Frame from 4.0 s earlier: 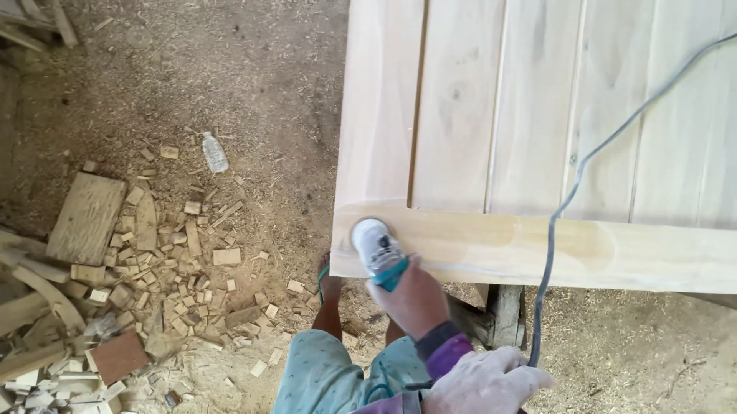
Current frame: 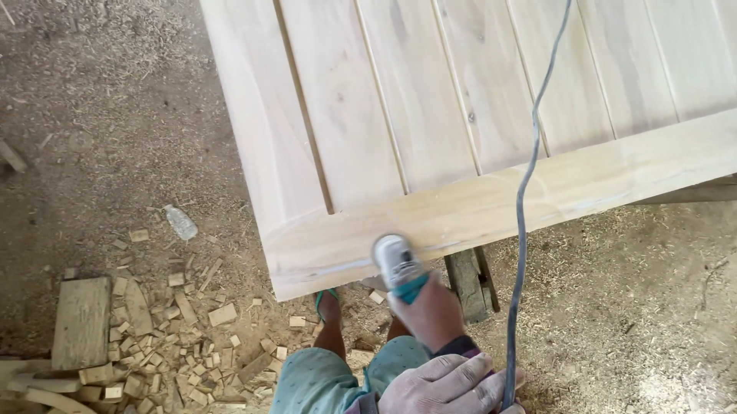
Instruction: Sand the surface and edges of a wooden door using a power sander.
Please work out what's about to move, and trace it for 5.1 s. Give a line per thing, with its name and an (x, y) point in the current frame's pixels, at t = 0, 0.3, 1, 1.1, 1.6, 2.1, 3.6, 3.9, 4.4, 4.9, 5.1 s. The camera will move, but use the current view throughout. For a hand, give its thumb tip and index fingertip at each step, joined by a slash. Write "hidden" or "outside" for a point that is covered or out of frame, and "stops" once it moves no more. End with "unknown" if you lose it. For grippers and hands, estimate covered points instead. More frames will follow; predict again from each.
teal and silver corded power sander: (405, 279) (322, 292) (548, 242) (584, 237) (727, 197) (706, 202) (680, 192) outside (667, 161) (579, 185) (537, 194)
right hand: (394, 293)/(421, 282) (320, 309)/(349, 274) (536, 256)/(560, 249) (569, 246)/(593, 240) (705, 200)/(712, 198) (686, 203)/(694, 199) (662, 199)/(676, 195) (724, 168)/(733, 171) (648, 169)/(667, 171) (562, 198)/(588, 191) (526, 209)/(547, 197)

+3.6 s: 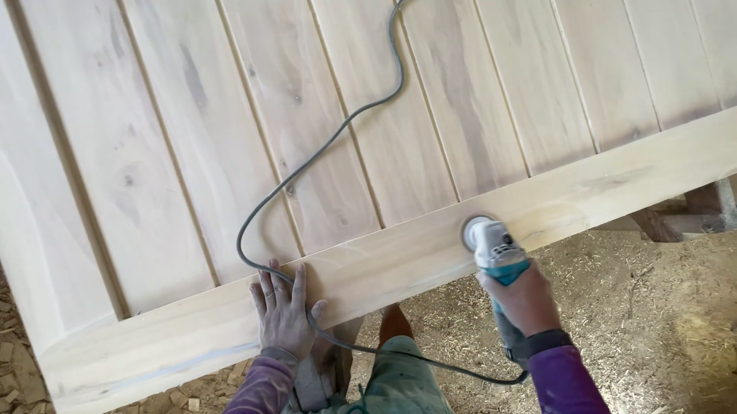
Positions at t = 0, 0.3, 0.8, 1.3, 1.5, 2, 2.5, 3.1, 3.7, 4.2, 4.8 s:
teal and silver corded power sander: (504, 266) (573, 231) (485, 234) (384, 270) (338, 284) (245, 342) (400, 291) (578, 209) (711, 156) (682, 157) (555, 211)
left hand: (325, 299)/(298, 264) (337, 295)/(311, 260) (322, 301)/(297, 264) (228, 332)/(196, 288) (195, 335)/(160, 288) (164, 354)/(137, 303) (280, 308)/(251, 276) (463, 242)/(444, 206) (509, 220)/(482, 190) (497, 217)/(467, 194) (392, 258)/(371, 241)
right hand: (483, 276)/(504, 266) (548, 237)/(564, 236) (463, 245)/(491, 242) (363, 288)/(399, 274) (320, 305)/(354, 284) (245, 366)/(274, 314) (382, 311)/(415, 290) (562, 225)/(588, 213) (690, 164)/(698, 166) (662, 167)/(670, 170) (539, 226)/(567, 214)

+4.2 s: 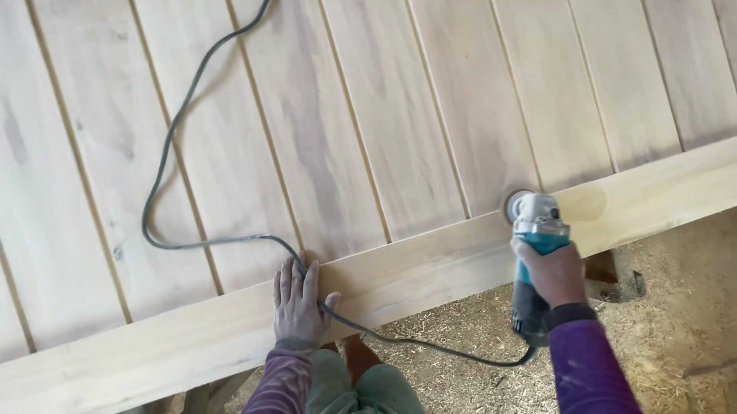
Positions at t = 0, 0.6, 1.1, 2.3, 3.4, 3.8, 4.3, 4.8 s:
teal and silver corded power sander: (540, 236) (387, 293) (274, 342) (535, 279) (618, 216) (516, 253) (351, 320) (214, 388)
left hand: (336, 291)/(311, 262) (205, 336)/(192, 313) (156, 359)/(140, 327) (434, 283)/(423, 249) (459, 279)/(440, 245) (385, 326)/(370, 307) outside outside
right hand: (517, 245)/(533, 247) (365, 310)/(405, 295) (268, 362)/(305, 322) (521, 295)/(547, 276) (596, 227)/(610, 225) (493, 267)/(526, 259) (330, 345)/(370, 315) outside/(245, 362)

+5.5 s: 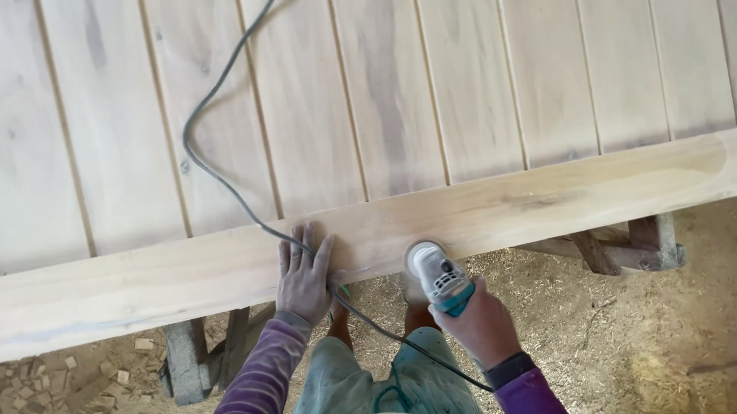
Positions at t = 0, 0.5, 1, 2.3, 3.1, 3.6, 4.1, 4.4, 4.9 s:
teal and silver corded power sander: (451, 294) (566, 265) (576, 246) (657, 222) outside (717, 215) (623, 236) (542, 234) (593, 213)
left hand: (341, 267)/(326, 233) (398, 259)/(385, 224) (398, 262)/(384, 227) (514, 227)/(498, 190) (590, 205)/(569, 177) (590, 205)/(567, 179) (500, 221)/(472, 197) (456, 217)/(423, 192) (485, 215)/(452, 185)
right hand: (432, 309)/(467, 286) (542, 272)/(564, 264) (552, 254)/(563, 251) (641, 232)/(656, 225) outside (699, 217)/(711, 218) (609, 242)/(628, 236) (541, 248)/(561, 224) (586, 229)/(608, 205)

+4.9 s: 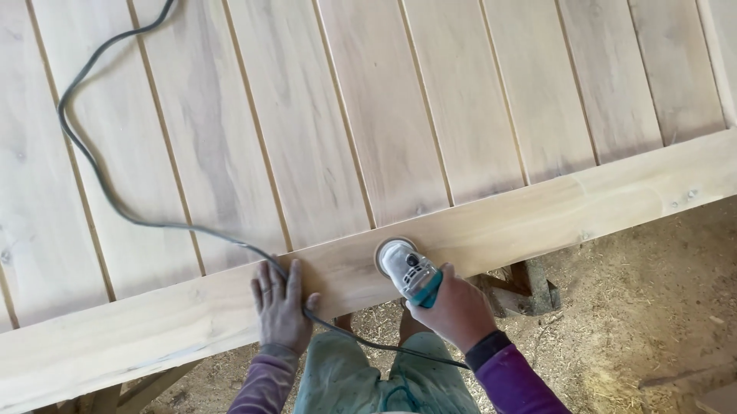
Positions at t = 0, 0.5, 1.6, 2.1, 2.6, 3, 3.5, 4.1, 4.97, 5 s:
teal and silver corded power sander: (421, 284) (495, 268) (439, 246) (323, 295) (432, 280) (490, 274) (543, 258) (312, 325) (626, 208) (634, 204)
left hand: (314, 291)/(289, 258) (375, 274)/(355, 241) (313, 281)/(290, 253) (239, 302)/(209, 276) (322, 284)/(299, 251) (357, 274)/(336, 242) (356, 278)/(335, 243) (244, 335)/(217, 303) (519, 234)/(502, 199) (526, 232)/(509, 197)
right hand: (410, 304)/(440, 274) (480, 285)/(509, 266) (421, 262)/(453, 249) (324, 313)/(355, 267) (420, 302)/(448, 276) (471, 289)/(500, 273) (517, 262)/(534, 257) (318, 345)/(336, 309) (613, 223)/(637, 211) (620, 220)/(645, 208)

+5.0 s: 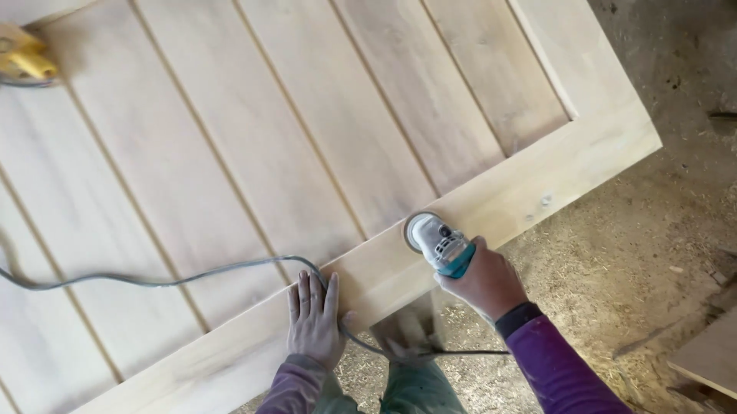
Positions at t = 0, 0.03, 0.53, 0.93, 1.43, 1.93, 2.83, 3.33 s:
teal and silver corded power sander: (453, 256) (460, 249) (557, 183) (612, 152) (487, 215) (363, 315) (586, 199) (678, 134)
left hand: (352, 308)/(330, 272) (360, 303)/(338, 268) (411, 270)/(387, 241) (410, 273)/(386, 243) (398, 279)/(370, 249) (272, 357)/(236, 333) (465, 243)/(434, 215) (497, 219)/(467, 191)
right hand: (439, 278)/(466, 255) (446, 272)/(474, 250) (541, 203)/(566, 188) (582, 166)/(596, 162) (471, 234)/(499, 220) (368, 330)/(389, 294) (570, 217)/(596, 199) (655, 146)/(664, 139)

